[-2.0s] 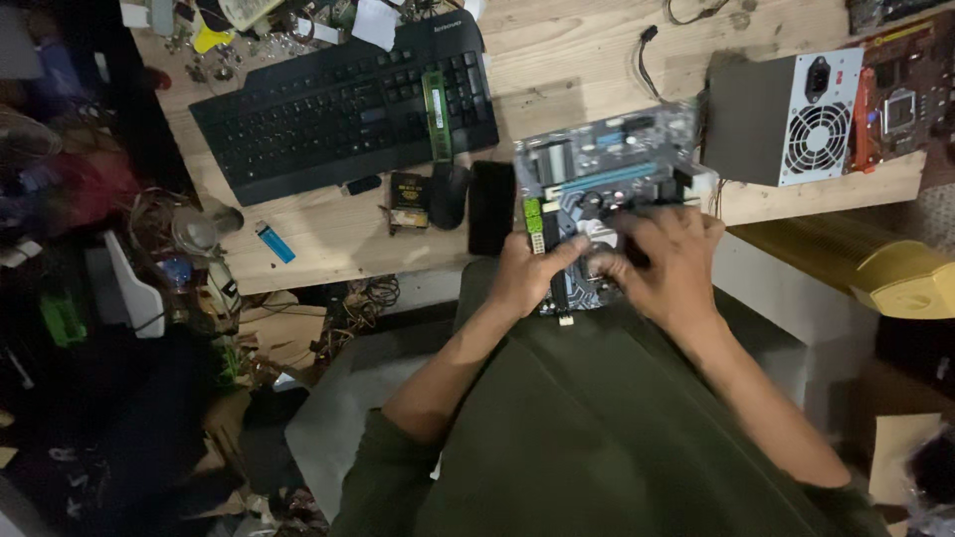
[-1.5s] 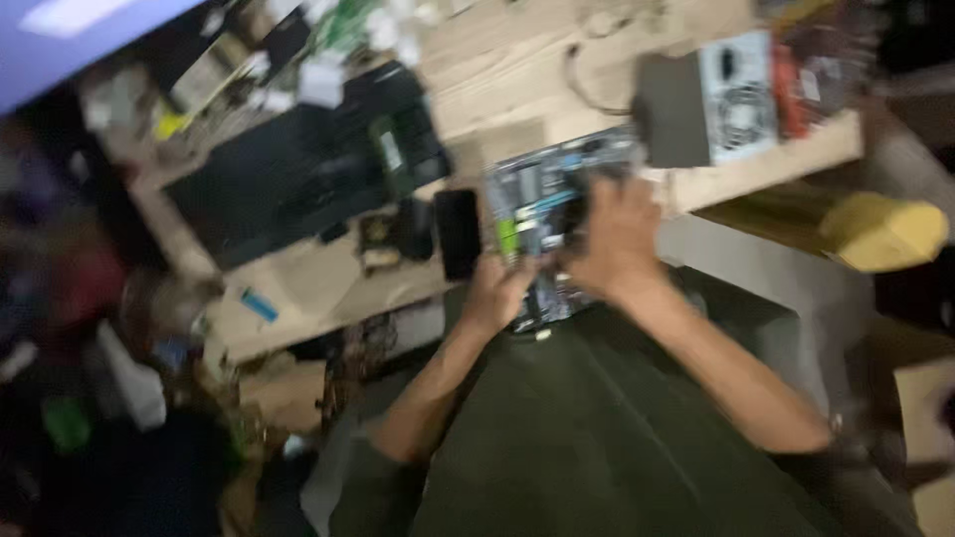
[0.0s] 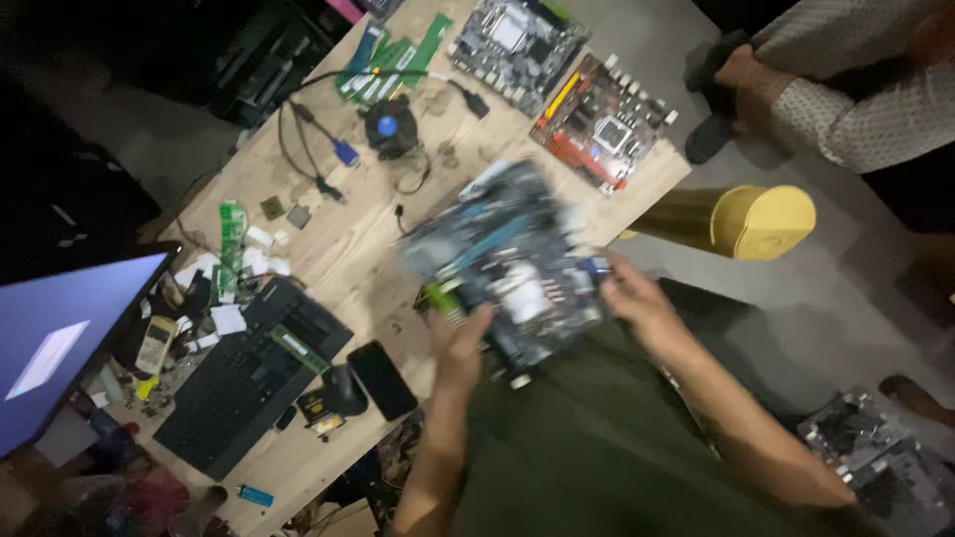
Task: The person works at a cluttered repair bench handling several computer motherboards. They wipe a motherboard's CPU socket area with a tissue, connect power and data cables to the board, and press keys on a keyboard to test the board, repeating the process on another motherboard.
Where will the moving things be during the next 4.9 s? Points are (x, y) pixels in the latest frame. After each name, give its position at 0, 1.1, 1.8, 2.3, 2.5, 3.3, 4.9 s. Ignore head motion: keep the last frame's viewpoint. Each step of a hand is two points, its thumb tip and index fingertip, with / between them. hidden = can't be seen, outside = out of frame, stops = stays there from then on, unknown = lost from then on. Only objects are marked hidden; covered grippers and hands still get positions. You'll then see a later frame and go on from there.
dark grey motherboard with blue slot: (504, 272) (605, 95) (605, 95) (605, 95) (605, 95) (605, 95) hidden
left hand: (482, 315)/(474, 294) (8, 104)/outside (447, 338)/(458, 347) (396, 268)/(398, 273) (381, 220)/(369, 222) (369, 224)/(359, 241) (368, 220)/(351, 235)
right hand: (603, 280)/(595, 249) (668, 46)/(669, 30) outside outside outside outside unknown

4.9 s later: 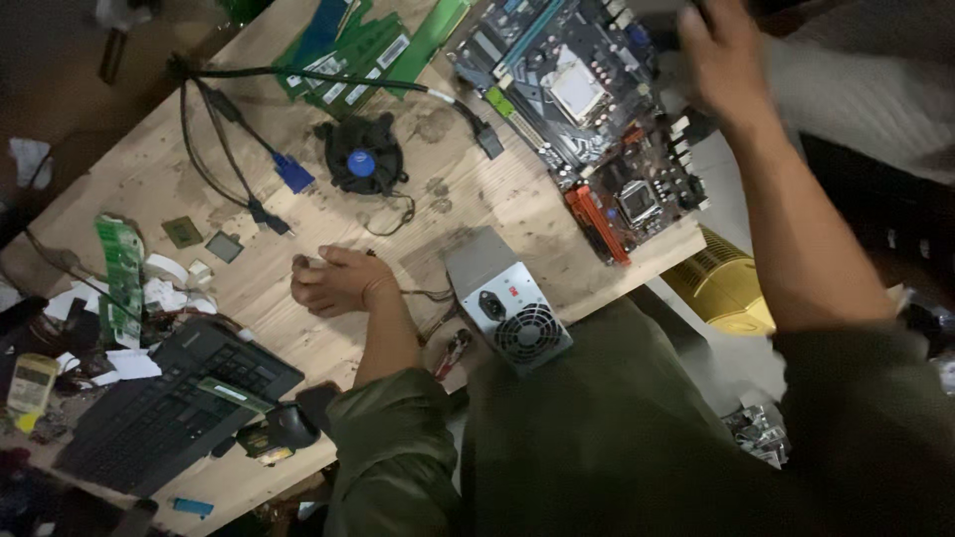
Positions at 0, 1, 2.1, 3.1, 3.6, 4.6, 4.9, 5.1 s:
brown motherboard with yellow slot: (634, 194) (630, 269) (273, 393) (241, 429) (230, 445) (421, 388) (457, 390) (432, 398)
white piece of tissue paper: hidden hidden hidden hidden hidden (504, 433) (525, 448) (505, 496)
left hand: (318, 245)/(295, 261) (384, 349)/(377, 315) (309, 415)/(334, 394) (262, 484)/(270, 450) (271, 496)/(267, 485) (363, 442)/(404, 411) (395, 434)/(429, 400) (385, 443)/(425, 421)

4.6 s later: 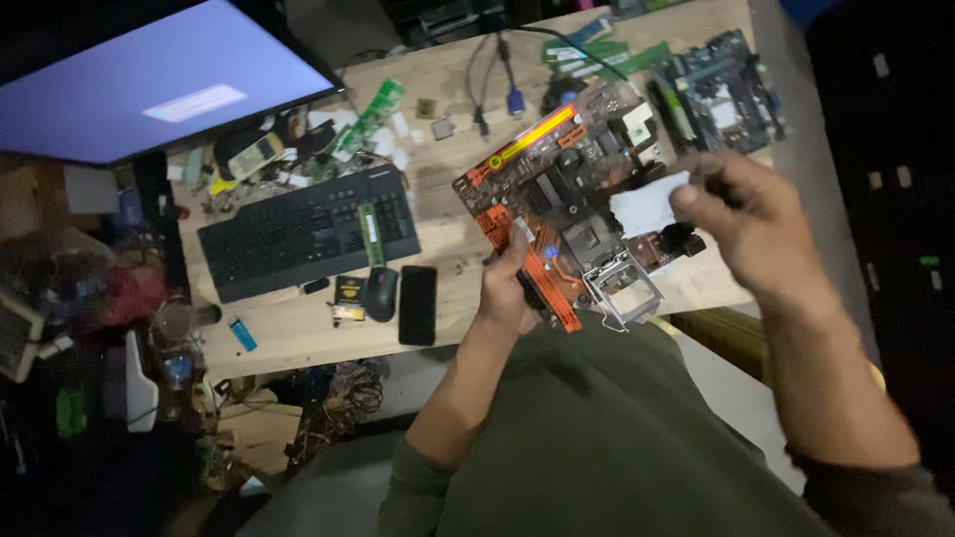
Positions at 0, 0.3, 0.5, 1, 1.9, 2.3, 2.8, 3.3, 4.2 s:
brown motherboard with yellow slot: (575, 206) (605, 203) (591, 194) (577, 199) (565, 198) (566, 196) (572, 201) (570, 209) (552, 283)
white piece of tissue paper: (649, 204) (682, 168) (651, 209) (648, 221) (579, 240) (577, 233) (584, 240) (580, 243) hidden
left hand: (513, 228)/(546, 229) (550, 215)/(579, 212) (541, 216)/(570, 222) (529, 215)/(548, 226) (525, 226)/(550, 222) (543, 242)/(540, 227) (555, 244)/(555, 232) (554, 243)/(549, 231) (539, 308)/(533, 321)
right hand: (676, 193)/(667, 173) (708, 172)/(701, 149) (690, 207)/(682, 202) (674, 220)/(669, 213) (604, 228)/(586, 204) (643, 287)/(635, 266) (612, 239)/(600, 222) (601, 312)/(586, 230) (562, 318)/(597, 253)

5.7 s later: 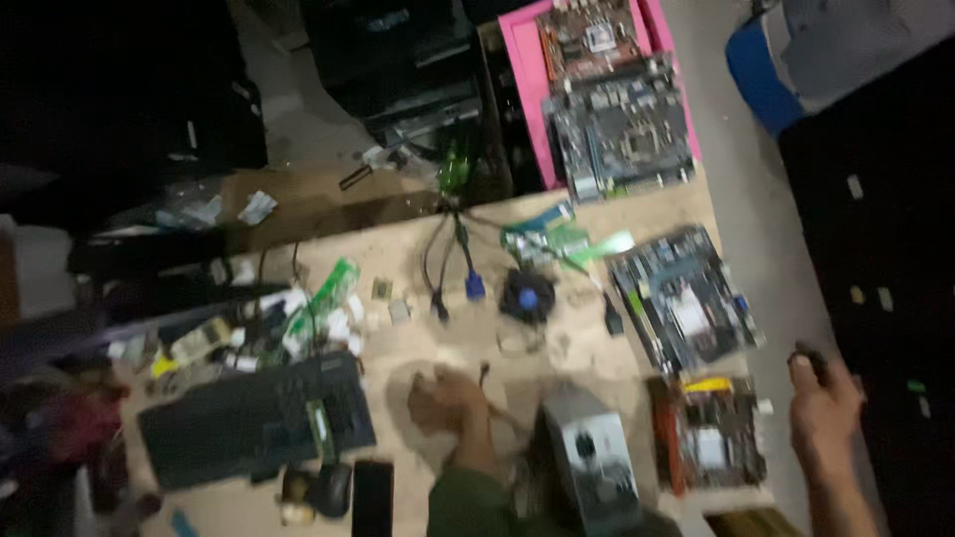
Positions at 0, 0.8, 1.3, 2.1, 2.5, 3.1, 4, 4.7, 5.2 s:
orange motherboard with CPU installed: (591, 37) (591, 37) (589, 47) outside (605, 284) outside (327, 434) (397, 401) (390, 386)
24-pin power cable bundle: hidden hidden hidden hidden hidden outside (463, 445) (476, 468) (485, 453)
right hand: (795, 363)/(791, 359) (608, 12)/(615, 10) (609, 31)/(616, 23) outside (737, 289)/(727, 223) outside/(584, 498) (475, 429)/(488, 401) (464, 498)/(468, 480) (470, 457)/(481, 455)

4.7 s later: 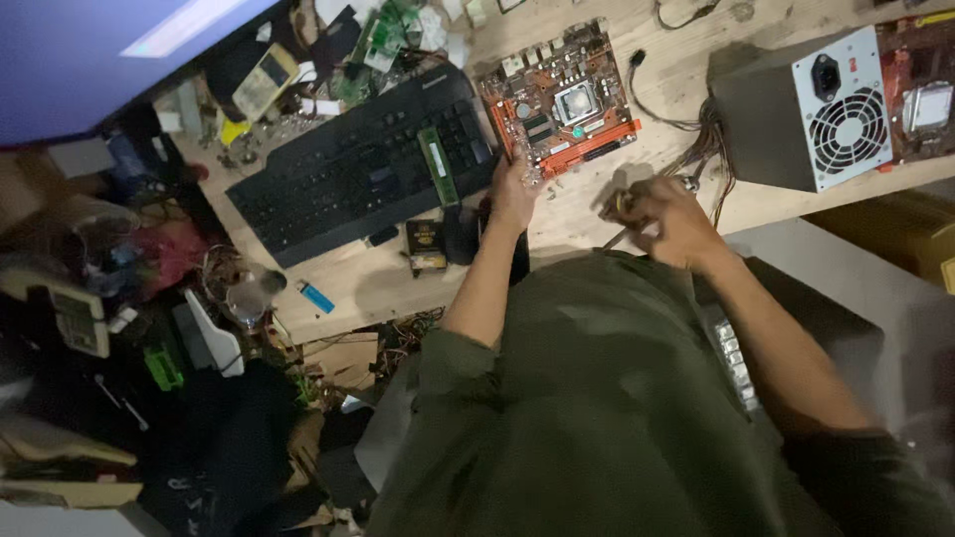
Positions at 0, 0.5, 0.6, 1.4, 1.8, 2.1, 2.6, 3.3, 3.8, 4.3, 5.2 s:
orange motherboard with CPU installed: (558, 101) (561, 62) (561, 62) (561, 62) (561, 62) (561, 62) (561, 62) (566, 59) (566, 59) (567, 48) (570, 29)
24-pin power cable bundle: (627, 206) (618, 197) (617, 206) (619, 164) (618, 153) (618, 149) (619, 142) (622, 132) (619, 125) (612, 124) (623, 106)
left hand: (518, 133)/(520, 121) (581, 178)/(579, 171) (605, 190)/(604, 208) (618, 176)/(621, 177) (616, 160)/(616, 157) (616, 157)/(614, 152) (614, 150)/(615, 164) (600, 154)/(608, 126) (605, 146)/(604, 127) (600, 149)/(603, 125) (597, 70)/(586, 28)
right hand: (627, 231)/(629, 212) (614, 198)/(623, 198) (615, 198)/(623, 190) (623, 164)/(619, 177) (624, 159)/(621, 169) (623, 154)/(620, 169) (624, 150)/(620, 164) (621, 139)/(616, 157) (613, 125)/(609, 145) (612, 120)/(628, 131) (637, 74)/(641, 44)

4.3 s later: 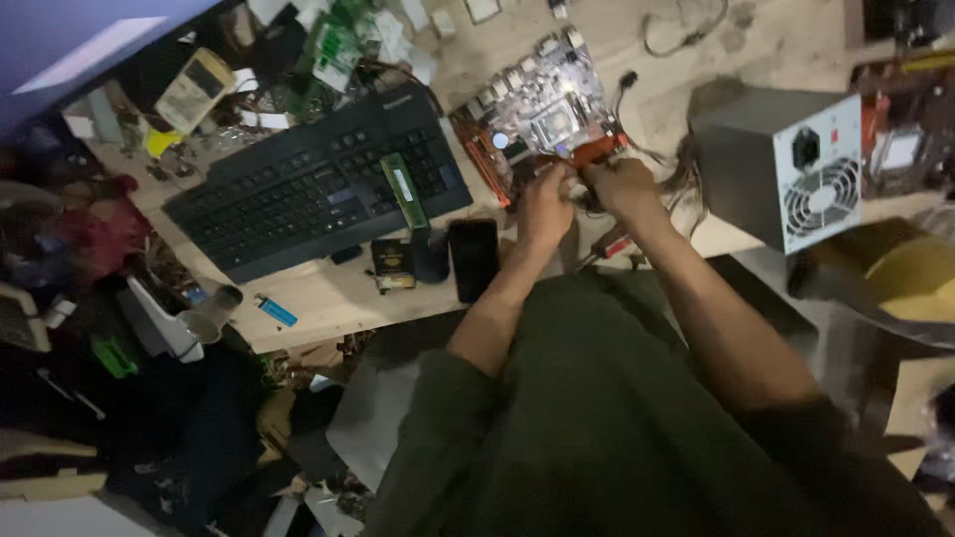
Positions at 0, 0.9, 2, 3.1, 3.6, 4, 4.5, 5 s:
orange motherboard with CPU installed: (537, 119) (541, 90) stops
4-pin CPU power cable: (627, 84) (621, 97) (591, 85) stops
left hand: (569, 179)/(573, 156) (570, 92)/(561, 43) (591, 98)/(576, 55) (588, 103)/(577, 54) (590, 94)/(578, 53) (587, 104)/(577, 54) (574, 94)/(575, 54) (570, 74)/(579, 50)
right hand: (582, 157)/(599, 166) (610, 109)/(617, 77) (598, 90)/(602, 83) (596, 88)/(602, 99) (598, 80)/(607, 87) (594, 87)/(600, 91) (594, 89)/(609, 100) (592, 87)/(609, 90)

